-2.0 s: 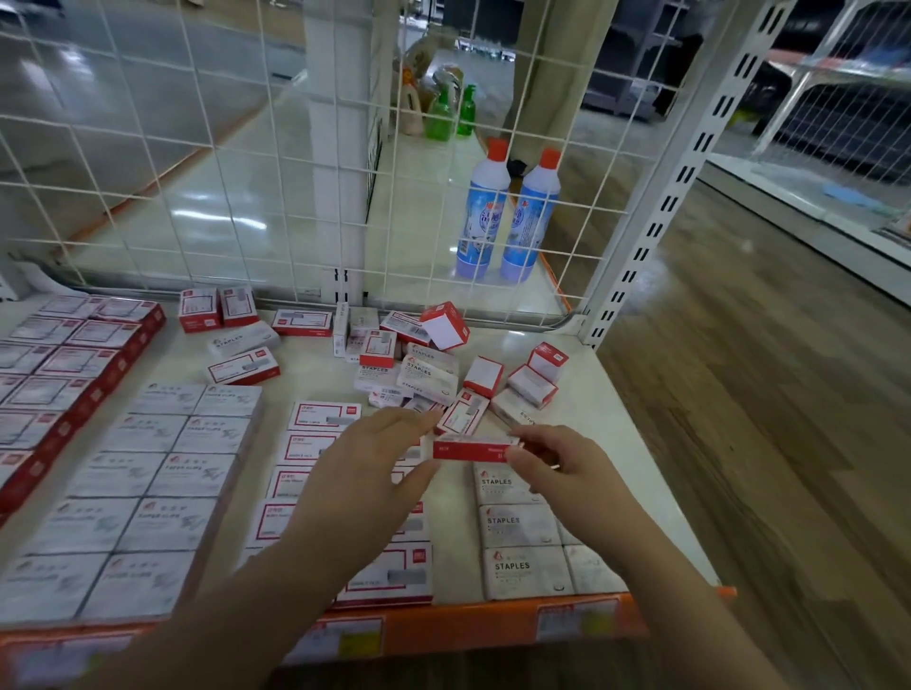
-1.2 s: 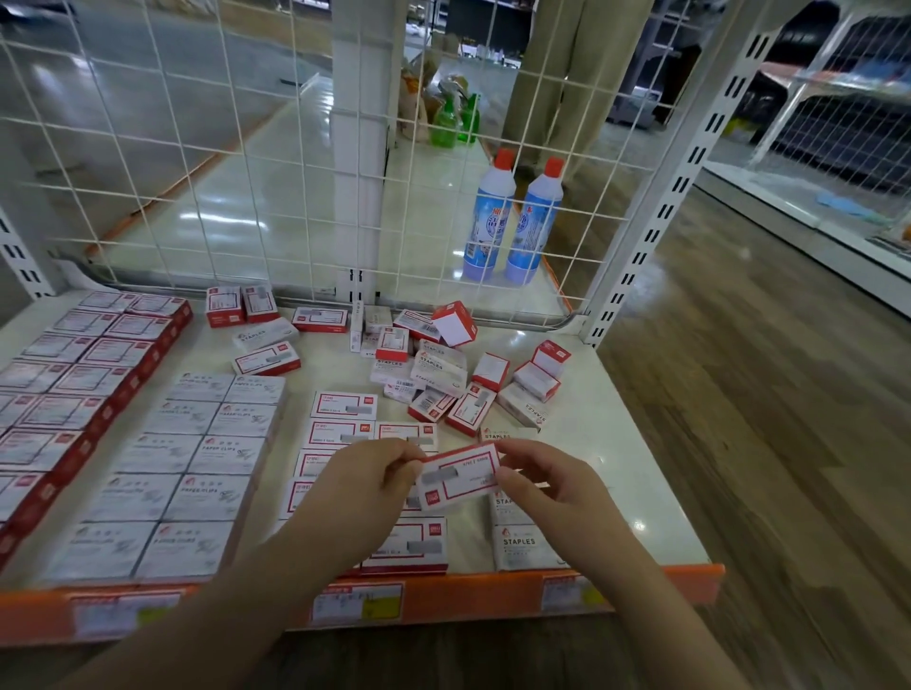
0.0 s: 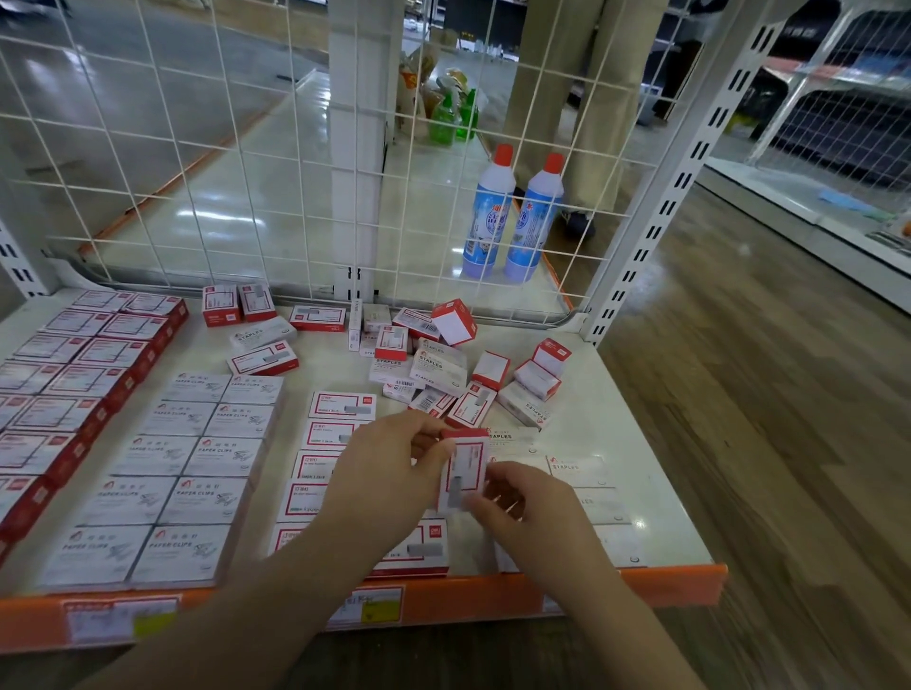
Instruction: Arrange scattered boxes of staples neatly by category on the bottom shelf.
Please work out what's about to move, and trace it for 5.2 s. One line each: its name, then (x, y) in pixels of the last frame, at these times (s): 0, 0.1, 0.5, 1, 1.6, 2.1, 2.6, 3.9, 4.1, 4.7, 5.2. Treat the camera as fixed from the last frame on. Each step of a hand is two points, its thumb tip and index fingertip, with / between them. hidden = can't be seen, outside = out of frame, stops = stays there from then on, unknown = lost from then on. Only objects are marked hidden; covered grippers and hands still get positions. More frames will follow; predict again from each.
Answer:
red and white staple box: (464, 471) (467, 461) (479, 450) (475, 454) (468, 458) (477, 444) (423, 449) (412, 409) (395, 392) (366, 381) (352, 375)
left hand: (451, 420)/(456, 412) (445, 414)/(449, 413) (437, 434)/(442, 420) (440, 464)/(437, 430) (429, 460)/(430, 424) (347, 441)/(354, 406) (343, 511)/(356, 460) (366, 439)/(369, 401) (362, 423)/(362, 395) (356, 414)/(358, 394) (353, 406)/(356, 406)
right hand: (458, 483)/(462, 463) (445, 494)/(458, 464) (471, 485)/(495, 440) (492, 471)/(497, 416) (483, 474)/(486, 423) (491, 463)/(503, 428) (440, 460)/(447, 430) (430, 414)/(437, 389) (410, 398)/(414, 381) (376, 385)/(386, 373) (366, 379)/(370, 354)

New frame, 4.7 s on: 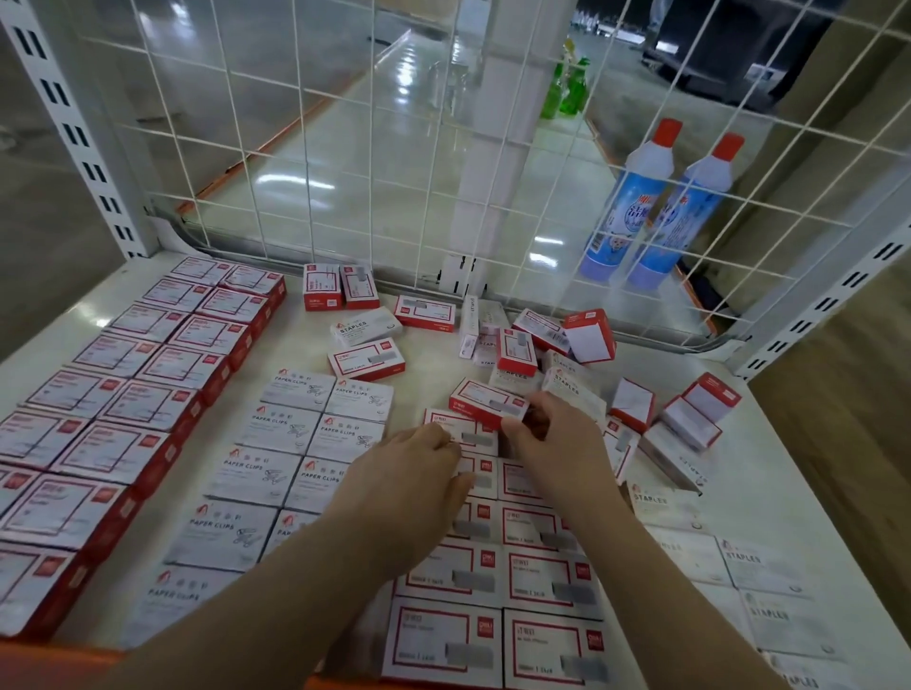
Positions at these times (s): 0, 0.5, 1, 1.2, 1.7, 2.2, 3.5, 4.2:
red and white staple box: (490, 404) (474, 394) (465, 396) stops
white STAPLES box: (574, 393) (574, 393) (574, 393) (574, 393) (574, 393) (576, 384) (573, 467) (585, 519)
left hand: (488, 454)/(481, 421) (484, 442)/(478, 435) (466, 427)/(470, 386) (460, 427)/(462, 392) (465, 421)/(465, 400) (530, 460)/(530, 424) (521, 459)/(507, 410) (541, 532)/(535, 502)
right hand: (500, 410)/(507, 394) (487, 401)/(490, 368) (488, 396)/(483, 371) (473, 411)/(471, 389) (484, 408)/(485, 375) (591, 409)/(586, 376) (595, 496)/(605, 448) (612, 533)/(622, 486)

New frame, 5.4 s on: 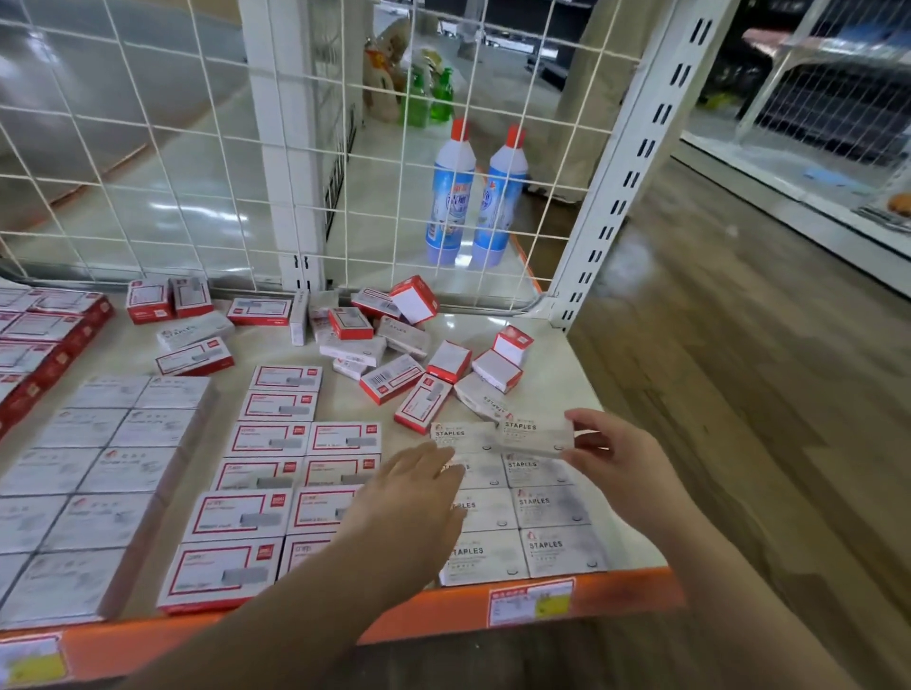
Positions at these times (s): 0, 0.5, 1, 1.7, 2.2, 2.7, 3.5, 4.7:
white STAPLES box: (535, 432) (535, 429) (530, 431) (528, 432) (524, 433) (522, 434) stops
red and white paper clip box: (512, 343) (512, 343) (512, 343) (512, 343) (512, 343) (512, 343) (512, 343) (494, 354)
left hand: (474, 486)/(475, 430) (520, 473)/(514, 421) (519, 450)/(516, 418) (518, 454)/(519, 421) (520, 448)/(522, 417) (520, 456)/(520, 417) (492, 439)/(493, 401) (403, 411)/(407, 389)
right hand: (563, 451)/(558, 409) (564, 439)/(554, 408) (545, 442)/(542, 408) (543, 440)/(539, 410) (535, 429)/(525, 411) (530, 436)/(526, 407) (525, 383)/(535, 350) (510, 366)/(502, 347)

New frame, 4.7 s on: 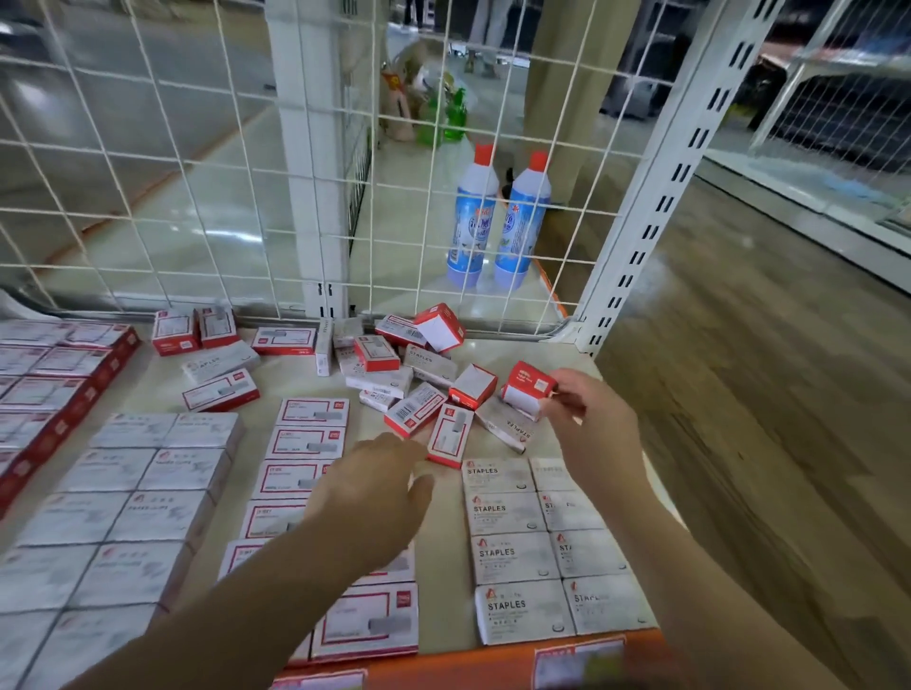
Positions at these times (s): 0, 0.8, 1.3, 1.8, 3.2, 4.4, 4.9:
red and white paper clip box: (528, 388) (377, 478) (378, 457) (377, 492) (367, 477) (36, 471) outside
left hand: (437, 451)/(439, 426) (350, 448)/(354, 499) (340, 458)/(366, 471) (336, 466)/(355, 437) (313, 488)/(319, 438) outside outside
right hand: (545, 401)/(537, 380) (390, 534)/(377, 485) (390, 482)/(391, 463) (400, 487)/(389, 474) (365, 507)/(378, 452) (33, 500)/(57, 443) outside

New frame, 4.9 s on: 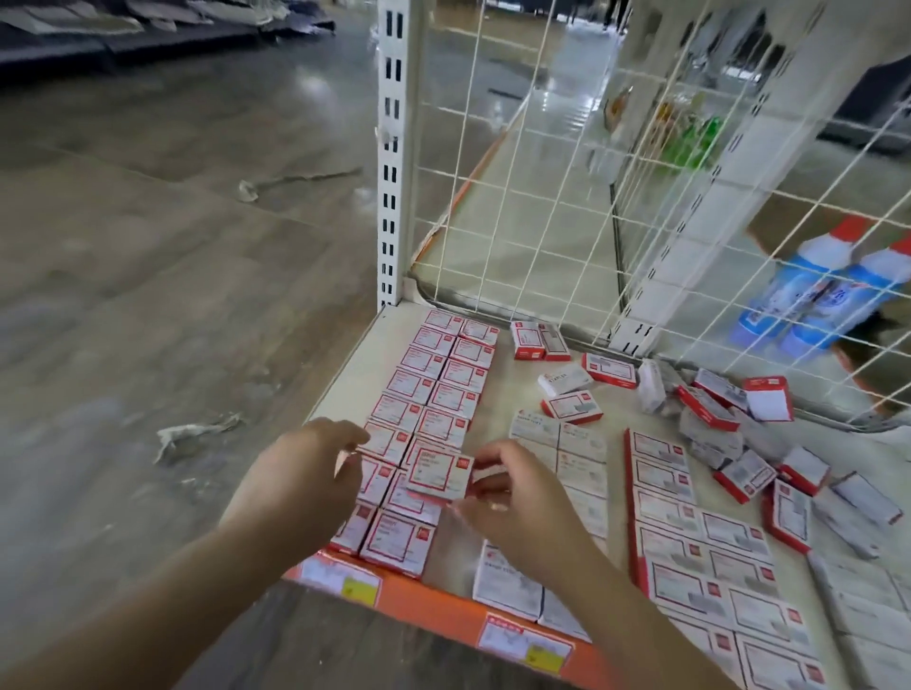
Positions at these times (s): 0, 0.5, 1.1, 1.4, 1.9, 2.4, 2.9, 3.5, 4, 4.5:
red and white paper clip box: (438, 472) (360, 504) (360, 505) (355, 508) (351, 511) (351, 510) (351, 509) (350, 508) (349, 507) (350, 516)
left hand: (356, 435)/(373, 410) (346, 504)/(371, 439) (363, 515)/(383, 459) (356, 512)/(379, 462) (344, 510)/(376, 461) (343, 513)/(375, 460) (342, 511)/(374, 461) (340, 512)/(372, 462) (338, 506)/(373, 461) (359, 519)/(394, 456)
right hand: (444, 490)/(457, 450) (373, 520)/(383, 480) (394, 529)/(394, 474) (394, 530)/(395, 486) (395, 528)/(394, 475) (394, 529)/(393, 476) (393, 528)/(392, 475) (395, 528)/(392, 474) (395, 527)/(394, 474) (428, 524)/(424, 478)

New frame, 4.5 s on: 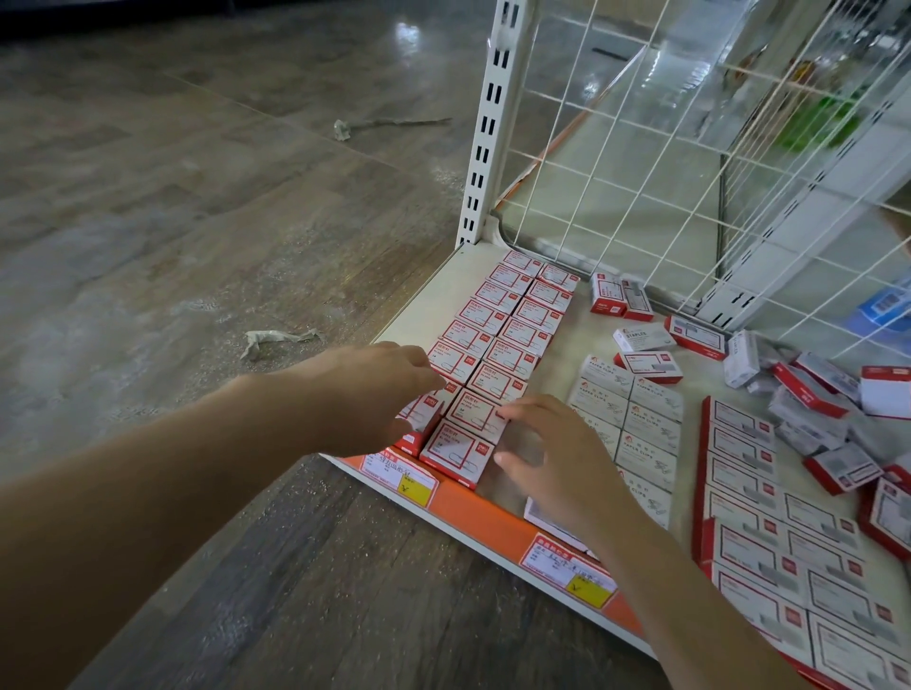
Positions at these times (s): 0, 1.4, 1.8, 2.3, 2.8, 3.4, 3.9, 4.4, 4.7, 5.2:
red and white staple box: hidden (648, 364) (652, 364) (712, 362) (747, 428) (726, 448) (761, 461) (842, 499) (835, 494) (831, 482)
left hand: (427, 417)/(466, 369) (662, 390)/(655, 385) (656, 385)/(646, 391) (664, 385)/(662, 363) (695, 413)/(691, 384) (675, 436)/(680, 404) (708, 444)/(705, 405) (788, 489)/(800, 459) (812, 499)/(812, 469) (817, 506)/(812, 476)
right hand: (489, 440)/(491, 398) (669, 367)/(661, 340) (664, 375)/(659, 347) (719, 376)/(732, 353) (748, 456)/(782, 414) (755, 475)/(752, 415) (786, 486)/(801, 439) (869, 522)/(862, 480) (872, 510)/(859, 478) (857, 493)/(859, 462)

